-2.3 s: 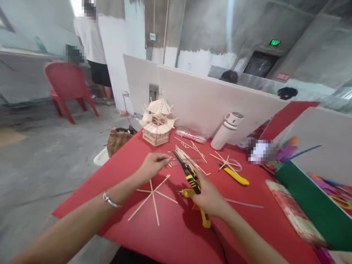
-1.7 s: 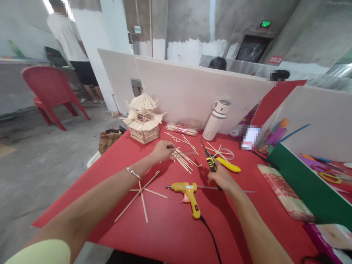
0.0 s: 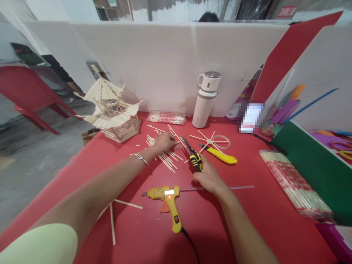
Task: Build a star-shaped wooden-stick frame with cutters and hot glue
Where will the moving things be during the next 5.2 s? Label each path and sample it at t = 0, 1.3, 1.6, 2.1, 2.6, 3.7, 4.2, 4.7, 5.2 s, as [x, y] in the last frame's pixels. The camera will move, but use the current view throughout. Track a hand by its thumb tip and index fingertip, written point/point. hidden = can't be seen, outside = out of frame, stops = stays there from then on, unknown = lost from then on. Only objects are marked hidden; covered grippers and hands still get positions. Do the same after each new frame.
yellow and black cutters: [194, 157] [194, 157] [194, 157] [194, 158] [194, 157] [194, 158] [196, 156] [160, 168] [116, 181]
short wooden stick piece: [177, 142] [177, 142] [177, 142] [177, 143] [178, 143] [177, 142] [171, 136] [136, 151] [71, 173]
left hand: [175, 144]/[175, 145] [175, 144]/[175, 145] [175, 143]/[175, 145] [174, 143]/[175, 145] [174, 143]/[175, 144] [174, 143]/[175, 145] [175, 137]/[175, 139] [136, 156]/[137, 154] [75, 177]/[80, 180]
right hand: [196, 178]/[193, 160] [197, 178]/[193, 161] [197, 178]/[193, 161] [197, 178]/[193, 161] [197, 178]/[193, 161] [197, 178]/[193, 162] [198, 176]/[195, 161] [159, 196]/[160, 160] [125, 212]/[120, 165]

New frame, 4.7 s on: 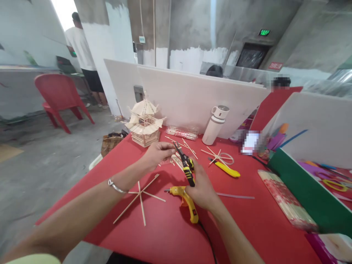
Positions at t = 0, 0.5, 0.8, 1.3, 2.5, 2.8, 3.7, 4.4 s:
yellow and black cutters: [186, 166] [154, 171] [142, 175] hidden [154, 180] [152, 185] [154, 185] [156, 198]
short wooden stick piece: [175, 150] [139, 156] [128, 160] [128, 165] [138, 166] [134, 173] [138, 170] [140, 168]
left hand: [177, 152]/[174, 152] [142, 158]/[143, 161] [130, 162]/[132, 165] [131, 167]/[134, 170] [142, 169]/[137, 175] [137, 178]/[137, 179] [144, 175]/[141, 181] [144, 172]/[137, 182]
right hand: [185, 186]/[186, 160] [163, 192]/[163, 158] [151, 196]/[149, 166] unknown

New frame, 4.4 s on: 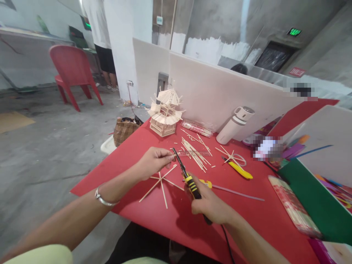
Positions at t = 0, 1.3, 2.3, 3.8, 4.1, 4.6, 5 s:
yellow and black cutters: [190, 184] [227, 174] [235, 173] [227, 171] stops
thin wooden stick: [173, 184] [173, 184] [173, 184] [174, 185] [182, 178] [177, 181] [172, 187]
left hand: [179, 159]/[169, 167] [190, 149]/[186, 152] [164, 139]/[161, 142] [163, 173]/[162, 175] [171, 174]/[169, 178] [165, 183]/[166, 186] [164, 183]/[163, 186]
right hand: [196, 211]/[180, 180] [232, 192]/[223, 169] [244, 181]/[232, 168] [178, 184]/[177, 189] [182, 174]/[185, 173] [177, 187]/[177, 192] [177, 187]/[175, 186]

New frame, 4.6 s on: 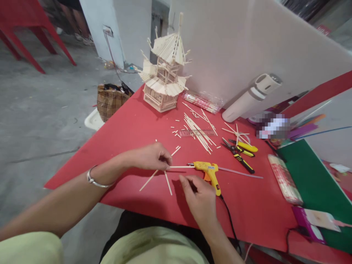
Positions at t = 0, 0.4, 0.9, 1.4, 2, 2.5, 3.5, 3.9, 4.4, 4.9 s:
thin wooden stick: [180, 167] [175, 173] [177, 168] [173, 166] [170, 166] [168, 166] stops
left hand: [168, 170]/[168, 174] [166, 170]/[165, 173] [155, 165]/[155, 166] [155, 165]/[151, 164] stops
right hand: [182, 175]/[181, 179] [181, 174]/[178, 171] [182, 174]/[175, 172] [178, 171]/[176, 167] [177, 169]/[172, 168] [177, 169]/[171, 167] [175, 170]/[170, 168] [176, 169]/[169, 168] [174, 168]/[170, 168] [177, 169]/[169, 168]

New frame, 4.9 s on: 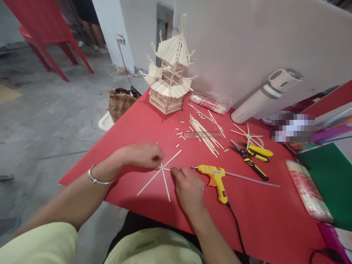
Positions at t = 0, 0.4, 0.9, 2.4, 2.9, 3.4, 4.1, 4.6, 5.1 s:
thin wooden stick: [169, 169] [169, 170] [169, 170] [168, 169] [168, 169] [168, 169] [168, 170] [169, 170] [176, 173]
right hand: [181, 172]/[172, 170] [180, 172]/[172, 170] [178, 172]/[172, 169] [176, 171]/[171, 169] [176, 171]/[171, 169] [173, 171]/[171, 169] [174, 171]/[171, 170] [174, 174]/[172, 168] [216, 185]/[223, 175]

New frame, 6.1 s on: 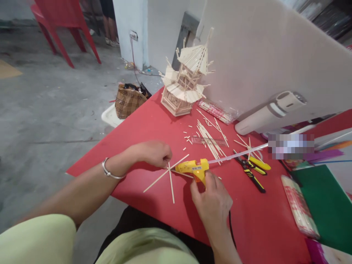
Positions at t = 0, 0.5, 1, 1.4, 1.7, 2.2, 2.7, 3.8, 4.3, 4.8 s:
yellow hot glue gun: [196, 169] [195, 169] [196, 169] [197, 170] [196, 169] [197, 171] [200, 169] [222, 179] stops
right hand: [198, 178]/[204, 172] [199, 178]/[203, 171] [200, 178]/[204, 172] [201, 179]/[204, 172] [200, 178]/[203, 172] [201, 181]/[204, 173] [198, 177]/[207, 172] [183, 175]/[182, 172] [184, 172]/[182, 172] [183, 172]/[182, 172]

